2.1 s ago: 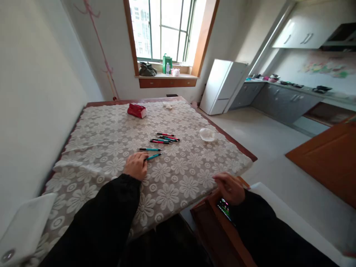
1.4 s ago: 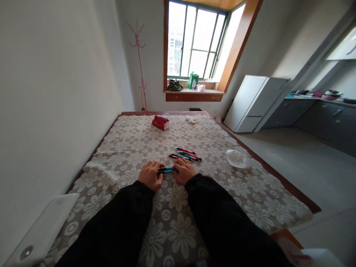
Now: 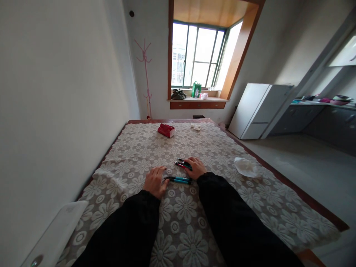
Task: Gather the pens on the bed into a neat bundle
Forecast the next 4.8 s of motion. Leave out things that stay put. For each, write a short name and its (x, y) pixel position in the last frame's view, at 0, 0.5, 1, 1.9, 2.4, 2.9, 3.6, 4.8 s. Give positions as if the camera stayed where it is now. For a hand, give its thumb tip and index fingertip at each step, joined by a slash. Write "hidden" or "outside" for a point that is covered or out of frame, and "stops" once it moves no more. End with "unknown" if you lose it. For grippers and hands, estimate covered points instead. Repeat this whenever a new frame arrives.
bunch of red, teal and black pens: (185, 165) (184, 169) (196, 163) (183, 171) (188, 167) (180, 175) (180, 176) (179, 179)
pair of teal pens: (179, 180) (181, 182) (172, 165) (175, 172) (171, 166) stops
left hand: (167, 179)/(168, 170) (168, 182)/(170, 180) (165, 171)/(161, 173) (178, 183)/(177, 176) (174, 177)/(171, 177) (173, 179)/(174, 177) (174, 182)/(176, 179) (174, 179)/(176, 176)
right hand: (186, 167)/(184, 161) (184, 173)/(183, 169) (192, 155)/(192, 156) (179, 167)/(177, 167) (181, 166)/(178, 162) (178, 177)/(169, 178) stops

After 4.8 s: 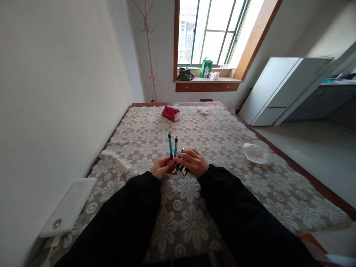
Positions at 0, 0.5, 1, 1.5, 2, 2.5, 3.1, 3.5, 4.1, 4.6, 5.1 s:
bunch of red, teal and black pens: (182, 163) (180, 167) (187, 155) (187, 157) (185, 160) (179, 168) (186, 156) (173, 166) (157, 160) (146, 154) (143, 150)
left hand: (177, 163)/(179, 160) (178, 163)/(178, 159) (180, 165)/(180, 162) (179, 165)/(179, 164) (177, 165)/(179, 167) (177, 168)/(179, 170) (173, 157)/(173, 152) (185, 175)/(184, 157) (156, 160)/(163, 160) (144, 157)/(155, 155) (133, 147)/(133, 136)
right hand: (180, 163)/(171, 161) (180, 164)/(172, 162) (181, 153)/(180, 153) (187, 155)/(180, 146) (182, 162)/(172, 158) (180, 166)/(169, 160) (180, 156)/(179, 150) (172, 171)/(166, 167) (175, 166)/(175, 154) stops

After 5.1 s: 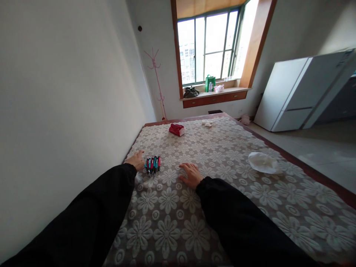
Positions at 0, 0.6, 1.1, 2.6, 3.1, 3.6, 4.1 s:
bunch of red, teal and black pens: (152, 164) (157, 160) (152, 160) (149, 161) (150, 162) (145, 169) (145, 169)
teal pen with black grip: hidden hidden hidden hidden hidden (185, 161) (195, 168)
left hand: (144, 162)/(144, 152) (158, 166)/(155, 153) (151, 166)/(151, 158) (151, 164)/(144, 159) (150, 163)/(147, 164) (188, 165)/(184, 162) (196, 182)/(194, 175)
right hand: (180, 177)/(178, 167) (180, 177)/(178, 167) (180, 178)/(178, 168) (180, 178)/(178, 169) (180, 176)/(178, 168) (195, 175)/(192, 166) (193, 176)/(195, 174)

